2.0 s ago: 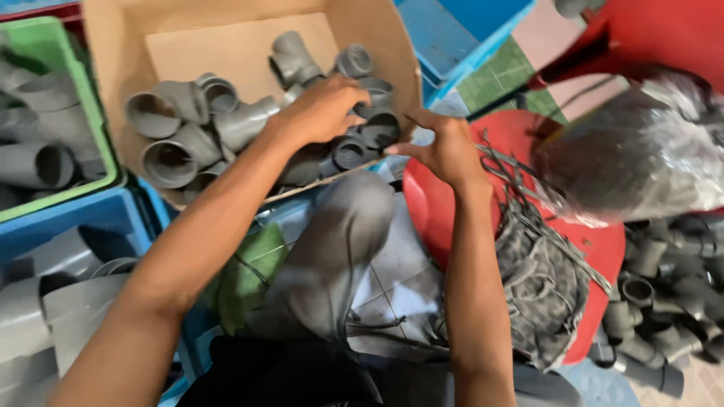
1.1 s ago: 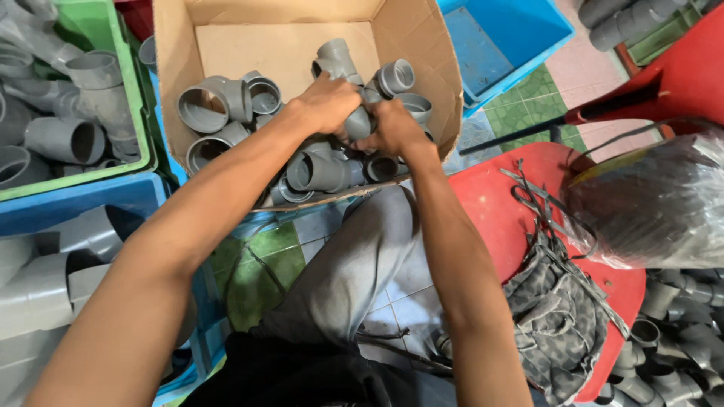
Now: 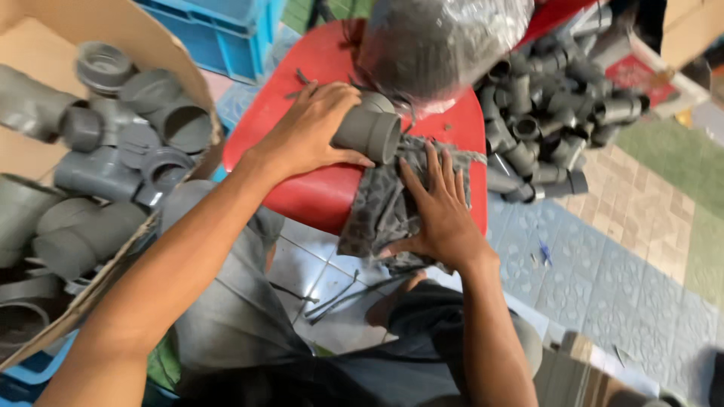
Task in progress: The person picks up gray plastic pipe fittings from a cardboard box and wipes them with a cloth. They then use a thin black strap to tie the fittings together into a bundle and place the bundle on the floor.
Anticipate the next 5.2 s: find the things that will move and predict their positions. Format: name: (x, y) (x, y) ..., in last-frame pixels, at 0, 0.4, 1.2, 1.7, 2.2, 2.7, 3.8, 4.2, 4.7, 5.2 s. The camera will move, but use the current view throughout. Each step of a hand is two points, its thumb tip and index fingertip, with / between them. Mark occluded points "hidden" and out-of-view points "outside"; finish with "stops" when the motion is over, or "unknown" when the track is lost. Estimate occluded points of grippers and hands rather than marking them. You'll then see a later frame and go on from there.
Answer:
gray plastic tee pipe fitting: (366, 129) (367, 125) (367, 133) (365, 138) (358, 143) (352, 143) (369, 136) (374, 137) (374, 134) (359, 152)
gray leopard-print cloth: (396, 206) (406, 195) (472, 165) (445, 173) (422, 143) (394, 169) (419, 161) (420, 163) (419, 156) (408, 166)
left hand: (369, 177)/(360, 111) (369, 169)/(373, 102) (373, 168)/(373, 112) (370, 179)/(360, 125) (347, 184)/(359, 137) (343, 176)/(357, 141) (364, 179)/(372, 100) (358, 178)/(368, 102) (333, 168)/(371, 120) (323, 159)/(374, 136)
right hand: (385, 270)/(402, 173) (406, 234)/(406, 199) (487, 165)/(475, 157) (437, 181)/(443, 161) (411, 170)/(431, 170) (377, 178)/(400, 155) (412, 159)/(416, 154) (413, 156)/(415, 145) (410, 167)/(413, 150) (396, 183)/(411, 153)

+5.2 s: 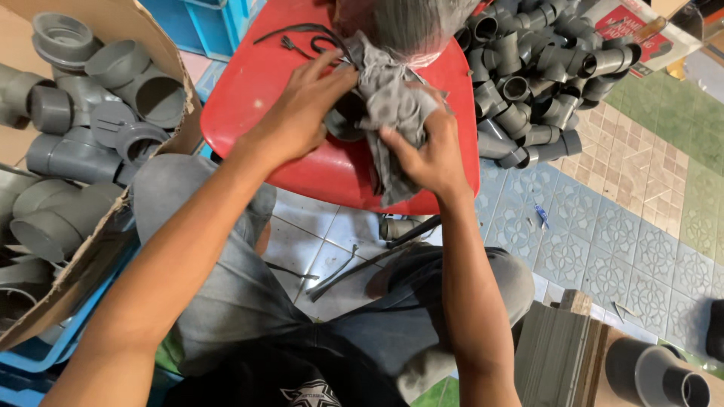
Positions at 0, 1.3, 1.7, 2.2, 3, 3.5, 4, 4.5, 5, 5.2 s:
gray plastic tee pipe fitting: (346, 111) (355, 93) (355, 76) (324, 54) (316, 51) stops
gray leopard-print cloth: (396, 113) (410, 103) (403, 85) (381, 98) (374, 112) stops
strung bundle of gray pipe fittings: (403, 228) (403, 228) (403, 228) (403, 228) (403, 228) (403, 228) (419, 214) (434, 200) (401, 174) (407, 176)
left hand: (309, 120)/(359, 90) (358, 145)/(351, 75) (357, 134)/(336, 60) (342, 112)/(300, 13) (392, 46)/(383, 18) (480, 110)/(476, 111) (471, 147)/(479, 147) (474, 154)/(465, 154) (460, 162)/(446, 153) (443, 164)/(429, 152)
right hand: (385, 134)/(400, 104) (399, 100)/(411, 121) (388, 114)/(413, 73) (371, 142)/(397, 90) (478, 136)/(492, 113) (484, 108)/(477, 107) (443, 137)/(444, 139) (450, 166)/(447, 166) (453, 203)/(455, 199) (440, 209)/(445, 206)

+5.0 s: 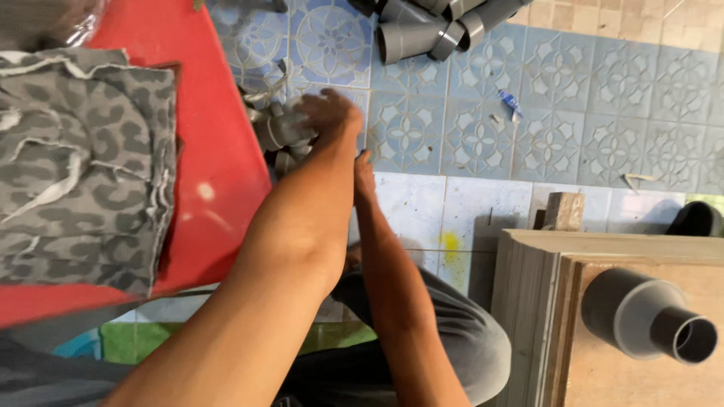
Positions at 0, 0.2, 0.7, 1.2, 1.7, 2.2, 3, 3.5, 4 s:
thin black strap: hidden hidden hidden (256, 66) (256, 66) (256, 66) (307, 104) (348, 116) (338, 99)
strung bundle of gray pipe fittings: (296, 136) (304, 135) (322, 139) (339, 142) (343, 143) (358, 142) (377, 182) stops
left hand: (343, 105)/(325, 96) (326, 115)/(304, 102) (319, 108)/(309, 107) (328, 130)/(300, 121) (317, 110)/(294, 90) (286, 104)/(278, 106) (328, 111)/(329, 118) (334, 100)/(331, 107) (233, 82)/(319, 101)
right hand: (362, 159)/(368, 147) (351, 169)/(362, 157) (355, 174)/(386, 156) (400, 170)/(428, 160) (385, 130)/(395, 112) (299, 113)/(303, 96) (327, 131)/(322, 129) (370, 145)/(364, 138) (313, 154)/(288, 91)

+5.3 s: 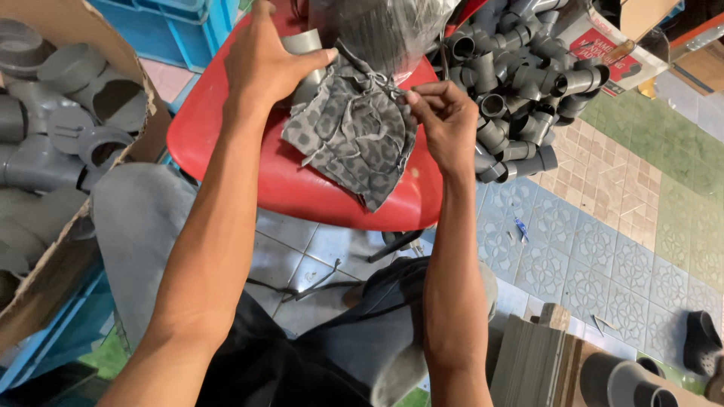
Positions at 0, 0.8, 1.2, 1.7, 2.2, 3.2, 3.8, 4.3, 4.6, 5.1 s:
gray plastic tee pipe fitting: (303, 62) (377, 74) (376, 79) (403, 81) (415, 116) (408, 129) (419, 127) (471, 138) (487, 150) hidden
thin black strap: (414, 95) (417, 116) (413, 129) (429, 135) (434, 150) (365, 132) (370, 138) (414, 124) (434, 134) (438, 142)
left hand: (334, 60)/(271, 13) (399, 63)/(351, 29) (395, 88)/(353, 48) (413, 108)/(371, 44) (415, 161)/(401, 98) (372, 139)/(361, 141) (371, 140)/(359, 148) (404, 121)/(394, 138) (432, 123)/(419, 135) (453, 124)/(448, 143)
right hand: (411, 102)/(415, 102) (407, 117)/(409, 116) (421, 148)/(409, 128) (422, 145)/(429, 135) (440, 157)/(442, 157) (437, 162)/(452, 162) (411, 166)/(447, 119) (446, 178)/(491, 146) (448, 186)/(502, 134) (449, 158)/(449, 153)

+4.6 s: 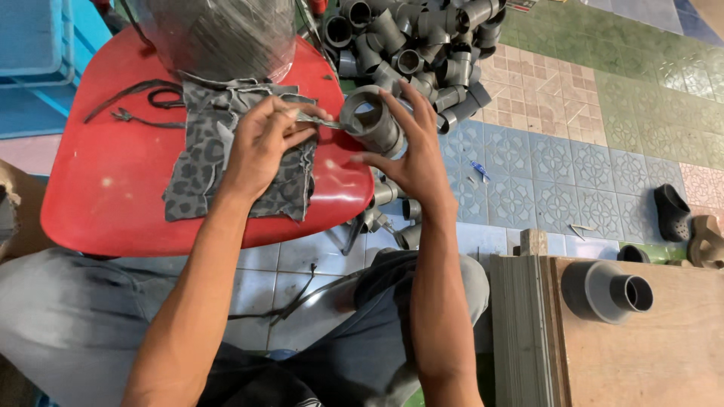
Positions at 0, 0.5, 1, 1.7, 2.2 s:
thin black strap: (322, 121) (333, 126) (371, 111) (375, 87) (378, 87)
left hand: (300, 116)/(293, 132) (318, 110)/(325, 130) (351, 27)/(333, 44) outside (386, 81)/(386, 97)
right hand: (353, 169)/(382, 101) (347, 140)/(346, 134) (376, 120)/(376, 140) (372, 122)/(366, 136) (387, 116)/(379, 130)

